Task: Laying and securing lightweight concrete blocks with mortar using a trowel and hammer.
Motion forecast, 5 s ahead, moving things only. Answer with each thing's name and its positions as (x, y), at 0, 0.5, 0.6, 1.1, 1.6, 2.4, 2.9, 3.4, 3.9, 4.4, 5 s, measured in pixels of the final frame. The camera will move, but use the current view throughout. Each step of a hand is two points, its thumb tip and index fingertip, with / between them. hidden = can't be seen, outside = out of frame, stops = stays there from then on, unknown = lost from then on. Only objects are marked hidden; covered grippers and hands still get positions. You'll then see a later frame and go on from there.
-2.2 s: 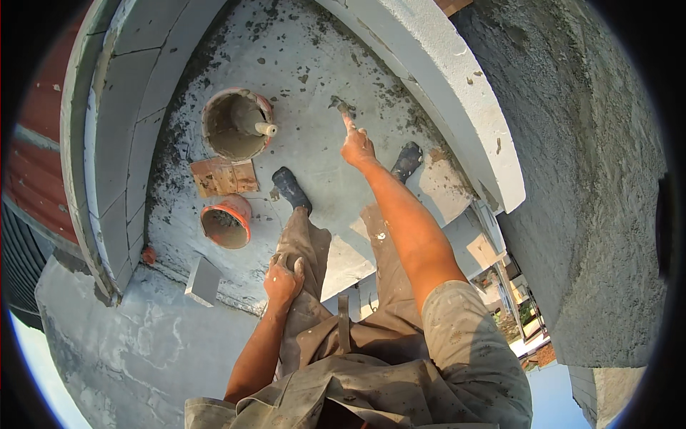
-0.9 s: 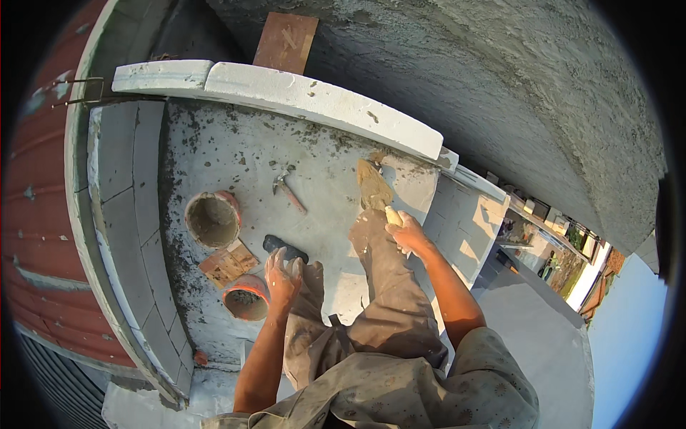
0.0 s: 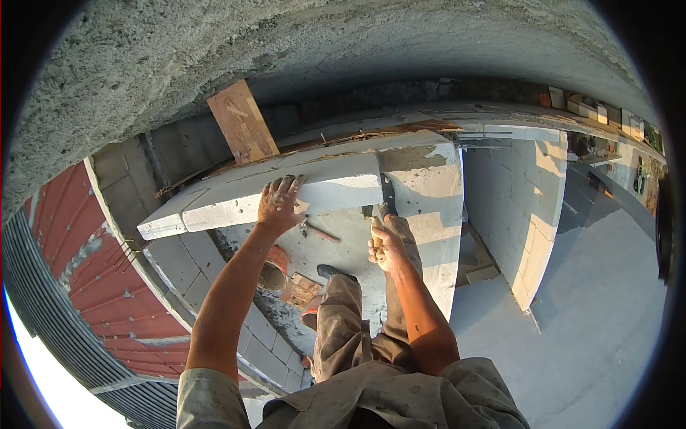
trowel with wooden handle: (376, 220) (428, 135) (386, 143) (214, 174) (247, 223) (186, 215) (333, 287) (340, 259) (413, 220) (371, 204) (371, 213)
mortar-coated orange bucket: (273, 271) (273, 271) (273, 271) (273, 271) (273, 271) (273, 271) (269, 269) (277, 272) (330, 251) (349, 228) (353, 222)
left hand: (302, 217)/(301, 178) (255, 202)/(215, 214) (259, 201)/(217, 214) (268, 192)/(223, 208) (296, 236)/(276, 239) (342, 311)/(338, 309) (283, 283)/(289, 278) (267, 291)/(271, 283) (299, 262)/(302, 250) (322, 227)/(330, 220) (320, 226)/(323, 216)
right hand: (377, 226)/(375, 231) (448, 158)/(446, 143) (402, 150)/(404, 142) (224, 172)/(230, 168) (282, 243)/(291, 227) (209, 220)/(211, 208) (346, 311)/(353, 298) (360, 285)/(359, 269) (443, 234)/(436, 219) (394, 206)/(392, 203) (394, 235)/(391, 222)

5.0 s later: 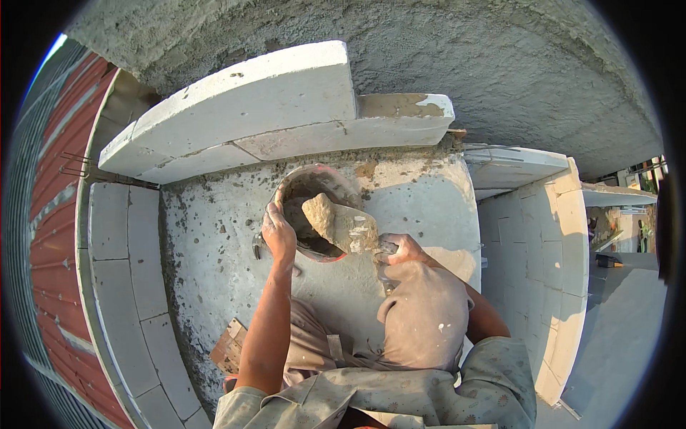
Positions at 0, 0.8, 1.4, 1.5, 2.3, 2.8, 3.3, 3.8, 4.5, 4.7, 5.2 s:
trowel with wooden handle: (349, 230) (383, 129) (359, 119) (360, 103) (400, 204) (303, 228) stops
mortar-coated orange bucket: (317, 212) (284, 234) (285, 233) (285, 232) (285, 234) stops
short white concrete block: outside outside outside outside outside outside outside outside outside (175, 400) (343, 281)
left hand: (270, 203)/(280, 205) (239, 255)/(252, 252) (241, 254)/(254, 251) (241, 253)/(254, 251) (243, 255)/(257, 248) (244, 356)/(241, 346) outside outside outside (189, 428)/(143, 401) (296, 285)/(332, 265)
right hand: (380, 258)/(377, 241) (384, 165)/(391, 148) (375, 162)/(381, 138) (378, 155)/(385, 127) (420, 231)/(422, 210) (311, 214)/(304, 195) (282, 216)/(279, 202) (315, 229)/(310, 213) (232, 400)/(182, 369) (222, 410)/(153, 365) (338, 353)/(360, 261)

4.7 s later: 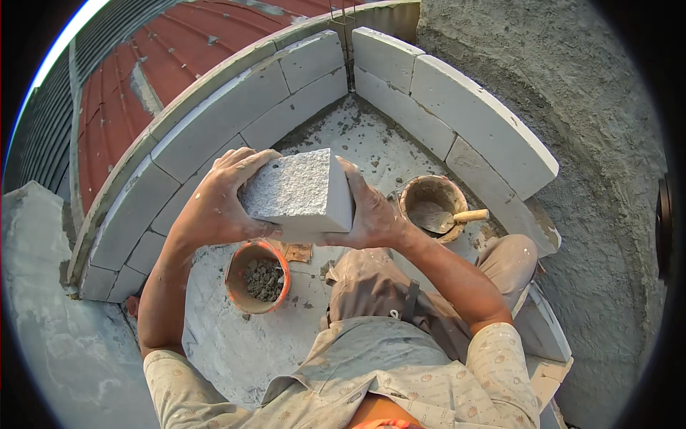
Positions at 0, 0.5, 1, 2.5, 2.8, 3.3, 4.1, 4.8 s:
claw hammer: (393, 214) (393, 214) (393, 214) (393, 214) (393, 214) (393, 214) (373, 189) (608, 236)
short white concrete block: (300, 194) (498, 243) (547, 240) (563, 206) (563, 202) (563, 218) (563, 203) (566, 207)
left hand: (267, 226)/(267, 156) (447, 234)/(455, 249) (513, 203)/(507, 215) (551, 192)/(563, 172) (543, 187)/(558, 166) (344, 243)/(341, 236) (372, 206)/(368, 212) (551, 199)/(565, 170)
right hand: (333, 246)/(344, 154) (507, 265)/(535, 238) (561, 288)/(571, 238) (551, 220)/(561, 189) (526, 219)/(532, 201) (575, 216)/(583, 199) (565, 217)/(579, 203) (605, 237)/(601, 242)

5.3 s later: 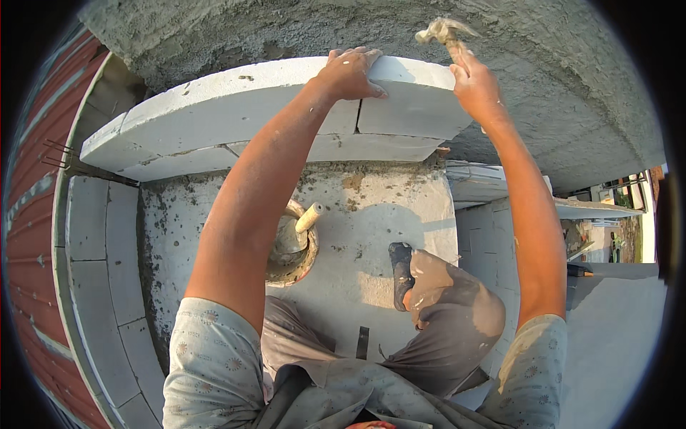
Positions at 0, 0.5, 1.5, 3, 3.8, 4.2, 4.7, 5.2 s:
claw hammer: (457, 51) (497, 79) (467, 78) (356, 62) (401, 74) (403, 75) (416, 71) (439, 73)
left hand: (380, 100)/(370, 52) (378, 99)/(370, 52) (372, 98)/(368, 51) (292, 112)/(285, 57) (322, 94)/(324, 49) (365, 88)/(360, 55) stops
right hand: (458, 54)/(465, 39) (488, 89)/(494, 73) (464, 100)/(470, 80) (380, 75)/(381, 57) (413, 98)/(414, 79) (418, 95)/(416, 74) (431, 88)/(429, 68) (449, 90)/(453, 74)

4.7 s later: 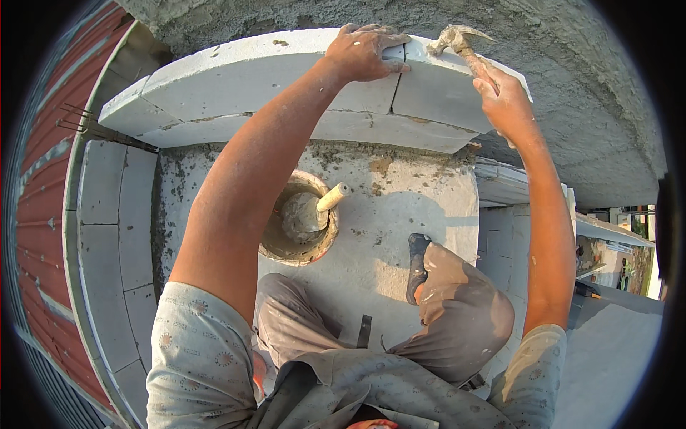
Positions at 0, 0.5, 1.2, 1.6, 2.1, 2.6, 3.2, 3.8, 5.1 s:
claw hammer: (471, 59) (493, 66) hidden hidden hidden hidden hidden (444, 244) (425, 128)
small plywood board: hidden hidden (213, 339) (213, 339) (239, 309) (212, 266) (407, 190) (383, 158) (384, 157)
left hand: (409, 71)/(405, 37) (407, 69)/(406, 35) (417, 77)/(404, 42) (265, 319)/(259, 310) (253, 309)/(262, 309) (234, 289)/(238, 282) (364, 245)/(357, 228) (350, 148)/(336, 139) (369, 134)/(357, 134)
right hand: (482, 80)/(481, 59) (498, 86)/(503, 71) (410, 231)/(412, 232) (438, 178)/(440, 174) (380, 197)/(381, 185) (316, 251)/(321, 214) (451, 189)/(453, 172) (403, 155)/(407, 152) (426, 146)/(433, 130)

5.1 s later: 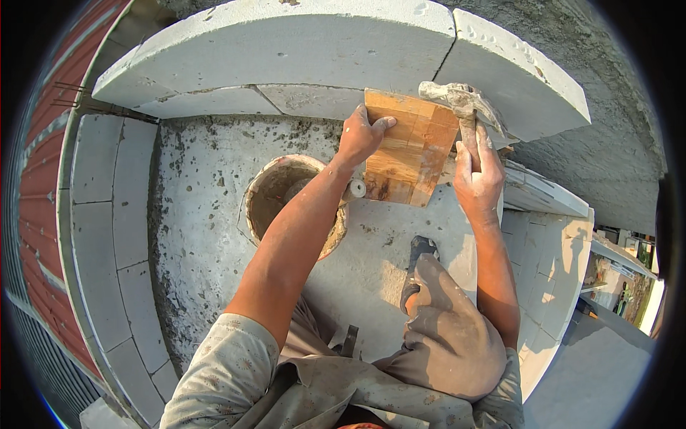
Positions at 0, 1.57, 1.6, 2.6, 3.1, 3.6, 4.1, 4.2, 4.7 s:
claw hammer: (467, 125) (459, 204) (458, 205) (461, 135) (451, 214) (439, 244) (452, 176) (447, 145) (528, 148)
left hand: (394, 119)/(380, 117) (395, 120)/(375, 118) (394, 121)/(374, 118) (393, 115)/(381, 111) (394, 114)/(379, 108) (382, 112)/(360, 106) (464, 63)/(477, 8) (465, 64)/(478, 9) unknown
right hand: (461, 145)/(472, 127) (451, 218)/(462, 202) (451, 219)/(462, 203) (454, 151)/(458, 134) (445, 226)/(455, 211) (440, 242)/(447, 229) (445, 193)/(450, 177) (443, 166)/(444, 147) (512, 164)/(525, 150)

